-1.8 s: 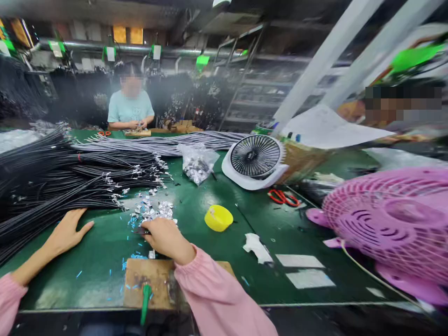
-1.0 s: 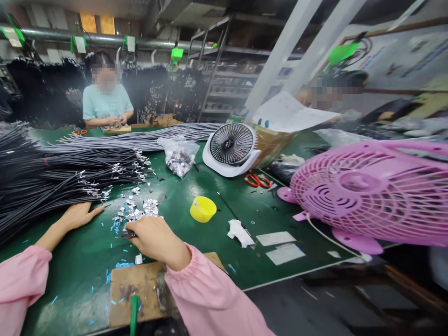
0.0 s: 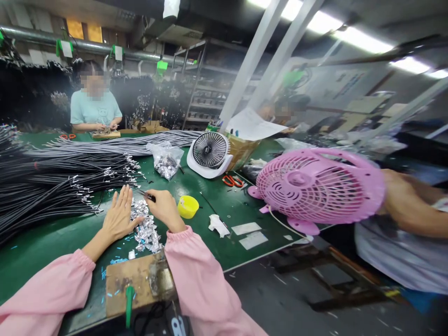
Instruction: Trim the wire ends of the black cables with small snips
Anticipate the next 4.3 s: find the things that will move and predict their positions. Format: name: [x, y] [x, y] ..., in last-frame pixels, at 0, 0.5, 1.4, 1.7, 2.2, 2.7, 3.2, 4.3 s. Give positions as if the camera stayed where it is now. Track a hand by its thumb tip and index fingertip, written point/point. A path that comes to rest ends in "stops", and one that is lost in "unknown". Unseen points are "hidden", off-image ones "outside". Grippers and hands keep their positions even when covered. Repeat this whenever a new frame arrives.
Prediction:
small black snips: [148, 196] [147, 199] [142, 207] [141, 208] [142, 210] [140, 213] [127, 217] [126, 226]
black cable: hidden hidden hidden hidden hidden [19, 232] [67, 220] [88, 238]
left hand: [139, 211]/[138, 196] [131, 206]/[129, 189] [118, 243]/[122, 217] [119, 245]/[123, 218] [52, 213]/[50, 199] [30, 221]/[32, 221] [89, 214]/[93, 211] [110, 224]/[107, 245]
right hand: [146, 197]/[141, 196] [145, 200]/[139, 199] [139, 208]/[134, 210] [139, 209]/[135, 210] [143, 211]/[136, 214] [140, 214]/[133, 217] [115, 215]/[109, 218] [112, 225]/[108, 231]

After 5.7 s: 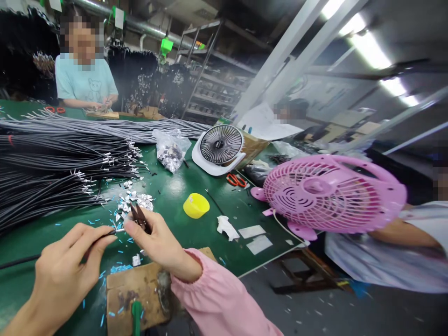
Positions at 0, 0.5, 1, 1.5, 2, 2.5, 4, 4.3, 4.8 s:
small black snips: hidden [139, 230] [134, 229] [132, 230] [133, 230] [135, 229] [142, 196] [136, 206] [129, 224]
black cable: [85, 252] [82, 247] [77, 251] [77, 250] [78, 250] [82, 250] [40, 249] [66, 243] [77, 245]
left hand: [104, 231]/[116, 232] [108, 228]/[112, 246] [105, 227]/[110, 232] [104, 224]/[109, 229] [104, 229]/[109, 232] [106, 229]/[115, 229] [96, 230]/[106, 248] [100, 219]/[102, 223] [106, 230]/[107, 240]

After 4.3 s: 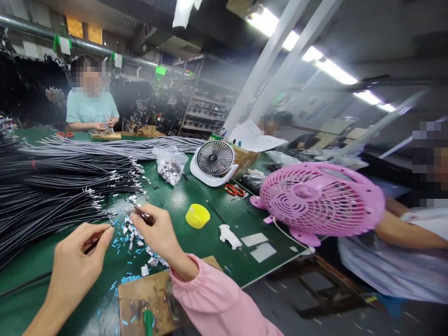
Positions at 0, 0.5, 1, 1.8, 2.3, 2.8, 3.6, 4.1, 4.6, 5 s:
small black snips: [145, 217] [139, 233] [136, 238] [141, 225] [143, 233] [133, 265] [143, 242] [142, 241] [143, 242] [136, 259]
black cable: [87, 250] [95, 252] [92, 250] [90, 254] [80, 259] [90, 258] [89, 256] [90, 259] [97, 264] [98, 267]
left hand: [114, 228]/[115, 233] [119, 238]/[120, 248] [126, 240]/[118, 257] [112, 243]/[114, 262] [101, 248]/[109, 260] [108, 245]/[113, 259] [117, 245]/[116, 248] [119, 242]/[121, 251] [116, 243]/[119, 245] [110, 242]/[121, 234]
right hand: [130, 213]/[135, 228] [125, 234]/[123, 239] [126, 239]/[120, 241] [113, 238]/[128, 251] [121, 235]/[116, 226] [126, 247]/[125, 257] [122, 241]/[128, 253] [124, 240]/[117, 234] [127, 238]/[131, 247] [119, 254]/[122, 254]

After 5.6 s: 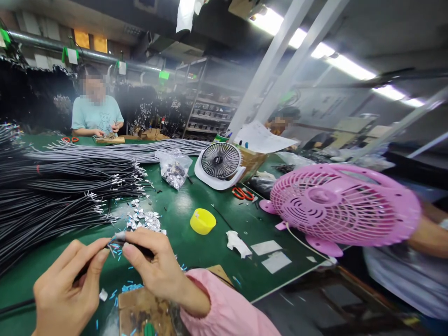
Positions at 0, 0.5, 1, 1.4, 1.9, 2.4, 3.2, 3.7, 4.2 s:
small black snips: [137, 248] [137, 247] [141, 246] [141, 250] [138, 250] [140, 257] [146, 243] [142, 249] [146, 243]
black cable: [83, 271] [85, 276] [89, 268] [77, 271] [86, 273] [95, 271] [90, 274] stops
left hand: [103, 247]/[112, 244] [101, 250]/[113, 238] [97, 250]/[105, 238] [104, 245]/[105, 264] [114, 248]/[120, 262] [123, 252]/[120, 273] [119, 252]/[116, 268] [122, 253]/[119, 268] [123, 247]/[118, 267]
right hand: [117, 243]/[116, 267] [121, 241]/[124, 271] [124, 243]/[115, 246] [122, 245]/[119, 264] [116, 247]/[120, 258] [124, 251]/[127, 261] [130, 244]/[135, 255] [131, 247]/[127, 253] [128, 247]/[131, 260]

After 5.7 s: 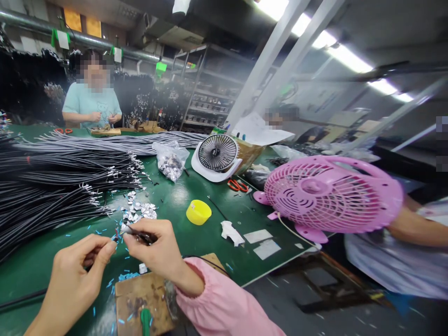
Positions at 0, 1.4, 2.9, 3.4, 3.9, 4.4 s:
small black snips: [141, 235] [137, 234] [144, 235] [138, 247] [136, 239] [138, 242]
black cable: [87, 264] [90, 260] [85, 256] [84, 260] [77, 260] [79, 261]
left hand: [119, 239]/[116, 256] [120, 239]/[118, 256] [100, 246]/[112, 247] [106, 243]/[110, 237] [106, 243]/[104, 238] [110, 244]/[106, 236]
right hand: [124, 237]/[127, 250] [123, 243]/[128, 253] [124, 237]/[138, 250] [118, 246]/[118, 252] [116, 238]/[111, 254] [119, 241]/[114, 252]

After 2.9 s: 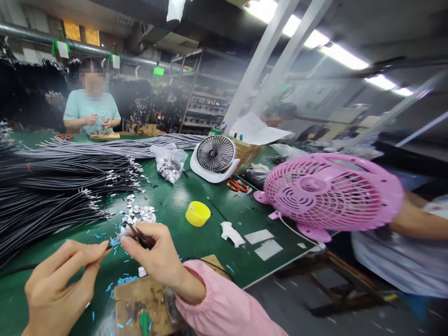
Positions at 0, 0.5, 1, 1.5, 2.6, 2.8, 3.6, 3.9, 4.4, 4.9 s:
small black snips: [141, 238] [136, 250] [133, 242] [136, 244] [137, 246] [137, 245] [137, 244] [135, 244] [142, 238] [131, 250]
black cable: [83, 259] [82, 263] [75, 263] [77, 264] [76, 268] [76, 267] [77, 268] [77, 269] [77, 271] [79, 272]
left hand: [98, 249]/[110, 250] [103, 246]/[108, 240] [103, 246]/[102, 241] [108, 247]/[104, 240] [102, 249]/[103, 246] [96, 248]/[99, 252] unknown
right hand: [121, 239]/[136, 253] [116, 249]/[117, 256] [113, 241]/[109, 257] [116, 244]/[112, 255] [116, 248]/[113, 251] [117, 248]/[113, 253] [118, 245]/[113, 246] [116, 245]/[114, 256] [114, 240]/[121, 248] [121, 246]/[115, 256]

